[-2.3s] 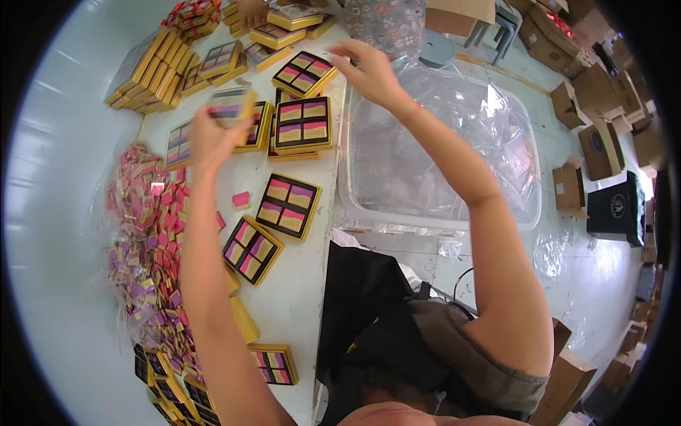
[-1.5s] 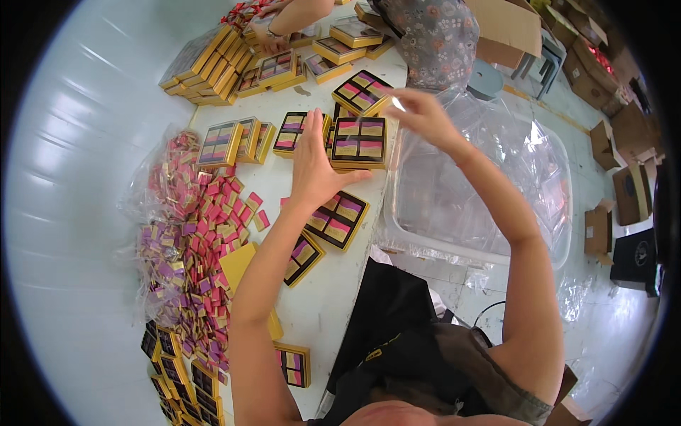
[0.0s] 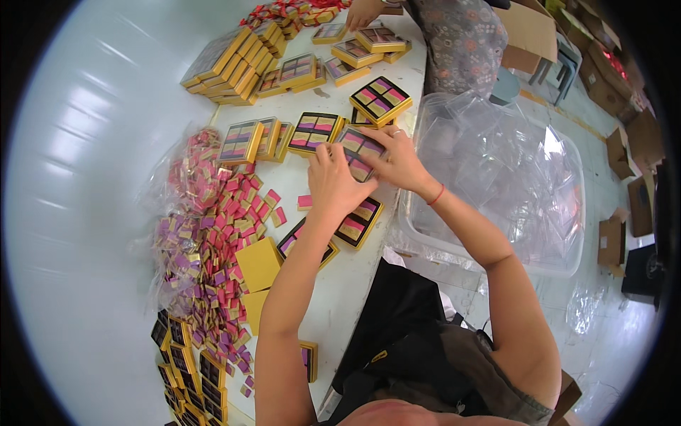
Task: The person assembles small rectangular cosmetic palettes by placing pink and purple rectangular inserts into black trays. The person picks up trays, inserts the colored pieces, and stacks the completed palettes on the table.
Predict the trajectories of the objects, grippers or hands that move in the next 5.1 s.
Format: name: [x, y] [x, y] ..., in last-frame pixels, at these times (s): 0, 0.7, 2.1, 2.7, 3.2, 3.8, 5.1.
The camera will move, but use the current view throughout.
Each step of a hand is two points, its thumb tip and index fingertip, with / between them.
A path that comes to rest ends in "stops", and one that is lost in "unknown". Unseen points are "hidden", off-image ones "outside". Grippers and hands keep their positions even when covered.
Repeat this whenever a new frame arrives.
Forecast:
gold palette with pink and purple inserts: [359, 152] [233, 129] [233, 130] [233, 130] [233, 130] [233, 130] hidden
gold palette with pink and purple inserts: [381, 99] [381, 99] [378, 101] [389, 104] [387, 102] [299, 123] [224, 121]
clear plastic lid: [359, 150] [233, 127] [232, 129] [232, 129] [232, 129] [232, 129] hidden
left hand: [371, 180]/[341, 148] [243, 137]/[216, 129] [367, 95]/[345, 87] [364, 101]/[357, 99] [368, 97]/[363, 92] [282, 126]/[272, 124] [240, 148]/[230, 138]
right hand: [367, 157]/[366, 132] [446, 164]/[450, 139] [392, 92]/[399, 79] [379, 129]/[398, 97] [398, 106]/[411, 88] [308, 128]/[325, 93] [444, 134]/[442, 117]

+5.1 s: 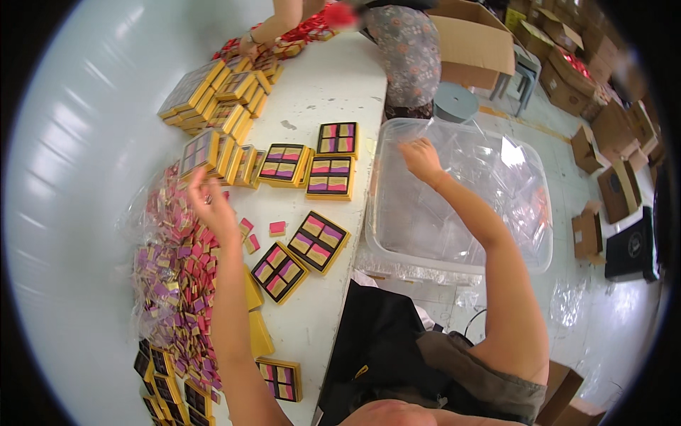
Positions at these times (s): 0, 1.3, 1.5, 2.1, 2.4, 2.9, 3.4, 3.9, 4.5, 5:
gold palette with pink and purple inserts: [198, 153] [198, 153] [198, 153] [198, 153] [216, 118] [212, 134] [186, 132] [174, 129] [167, 135] [167, 135]
gold palette with pink and purple inserts: [283, 162] [281, 163] [250, 118] [227, 91] hidden hidden hidden hidden hidden hidden
left hand: [214, 179]/[205, 170] [259, 174]/[247, 180] [201, 188]/[221, 185] [194, 169]/[234, 153] [202, 137]/[236, 130] [190, 149]/[217, 142] [170, 164]/[195, 149] [182, 143]/[184, 150] [178, 162]/[189, 153] [228, 272]/[228, 245]
right hand: [405, 156]/[401, 140] [293, 184]/[287, 143] [259, 132]/[263, 100] [215, 108]/[222, 101] [256, 106]/[260, 120] [225, 130]/[230, 146] [208, 135]/[228, 148] [198, 124]/[202, 135] [415, 149]/[423, 128] [398, 173]/[401, 144]

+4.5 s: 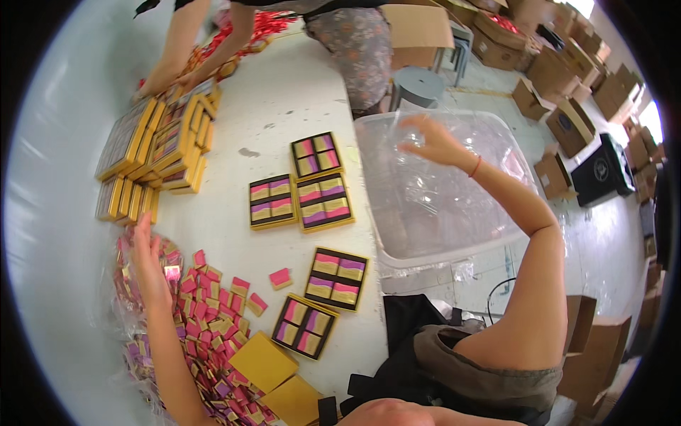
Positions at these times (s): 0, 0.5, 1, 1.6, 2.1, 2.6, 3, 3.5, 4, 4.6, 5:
gold palette with pink and purple inserts: [303, 326] [303, 326] [303, 326] [303, 326] [303, 326] [303, 326] [303, 326] [303, 326] [303, 326] [299, 316] [344, 295]
clear plastic lid: hidden hidden hidden [431, 176] [327, 259] [336, 281] [351, 287] [351, 287] [351, 287] [351, 287] hidden
clear plastic lid: hidden hidden hidden hidden hidden hidden hidden [421, 188] [298, 332] [299, 318] [345, 294]
left hand: [135, 230]/[144, 213] [263, 359]/[244, 324] outside outside outside outside outside outside outside outside outside/[372, 425]
right hand: [402, 147]/[401, 124] [374, 175]/[368, 145] [402, 138]/[406, 136] [420, 164]/[429, 163] [321, 240]/[302, 223] [350, 310]/[317, 277] [373, 220]/[374, 204] [431, 182]/[431, 176] [316, 326]/[294, 334] [331, 323]/[265, 317] [378, 298]/[307, 303]

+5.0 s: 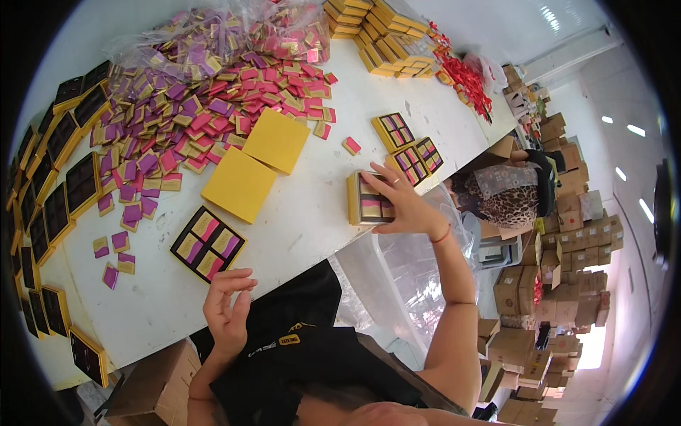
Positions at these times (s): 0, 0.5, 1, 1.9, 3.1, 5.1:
left hand: [246, 294]/[248, 282] [236, 297]/[238, 286] [231, 289]/[234, 278] [176, 288]/[180, 281] [175, 274]/[178, 267] [166, 282]/[167, 276]
right hand: [372, 228]/[363, 168] [415, 241]/[433, 230] [427, 230]/[443, 230] [436, 142]/[438, 154] [408, 159]/[426, 141] [408, 163]/[410, 158]

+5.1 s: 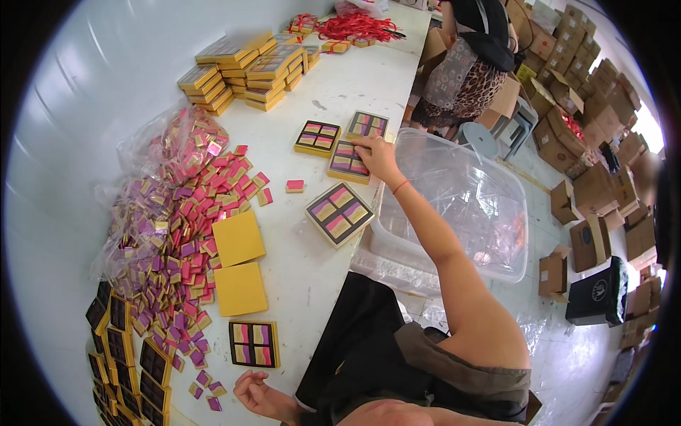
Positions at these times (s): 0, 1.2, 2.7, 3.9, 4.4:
gold palette with pink and purple inserts: [317, 136] [317, 136] [309, 149] [347, 152] hidden
clear plastic lid: [367, 126] [367, 126] [367, 126] [366, 125] [352, 135]
clear plastic lid: hidden [352, 114] [309, 147] [347, 151] hidden
right hand: [358, 148]/[356, 143] [363, 99]/[344, 89] [309, 169]/[296, 136] [372, 148]/[368, 116] [361, 161]/[352, 121]

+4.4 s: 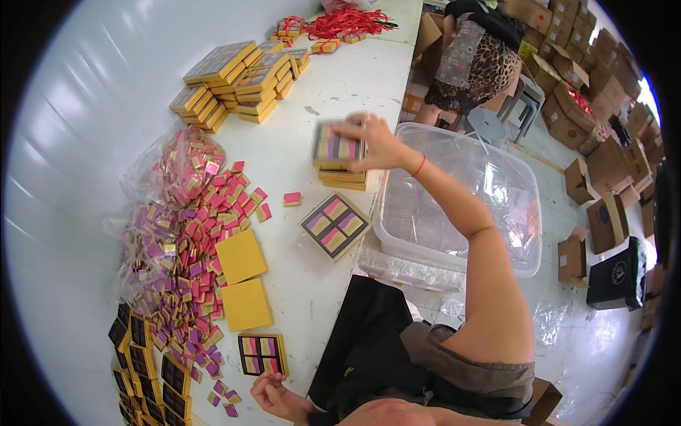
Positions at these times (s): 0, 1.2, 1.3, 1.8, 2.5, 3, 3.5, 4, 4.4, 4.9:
gold palette with pink and purple inserts: [343, 180] [238, 115] [231, 123] hidden hidden hidden hidden hidden hidden hidden
gold palette with pink and purple inserts: [338, 144] [216, 102] [204, 118] [204, 118] [204, 118] hidden hidden hidden hidden hidden
gold palette with pink and purple inserts: [335, 225] [335, 225] [335, 225] [337, 223] [303, 153] [258, 109] [241, 121] stops
gold palette with pink and purple inserts: [262, 355] [262, 355] [262, 355] [262, 355] [262, 355] [262, 355] [261, 354] [258, 375] [263, 374] [282, 351]
gold-backed palette tray: [247, 305] [247, 305] [247, 305] [247, 305] [247, 305] [247, 305] [247, 305] [242, 318] [249, 308] [295, 291]
clear plastic lid: [335, 225] hidden hidden [337, 223] [303, 151] hidden hidden hidden hidden hidden
left hand: [260, 387]/[260, 381] [281, 405]/[274, 402] [283, 411]/[276, 408] [273, 405]/[268, 400] [282, 407]/[278, 403] [291, 408]/[287, 404] [305, 360]/[250, 357] [291, 379]/[244, 375] [294, 378]/[260, 375] [305, 364]/[274, 353]
right hand: [352, 167]/[338, 127] [229, 99]/[233, 104] [224, 104]/[231, 111] [366, 242]/[318, 207] [315, 172]/[300, 132] [254, 131]/[250, 101] [278, 265]/[240, 251] [293, 342]/[237, 329] [279, 326]/[246, 302] [307, 265]/[309, 265]

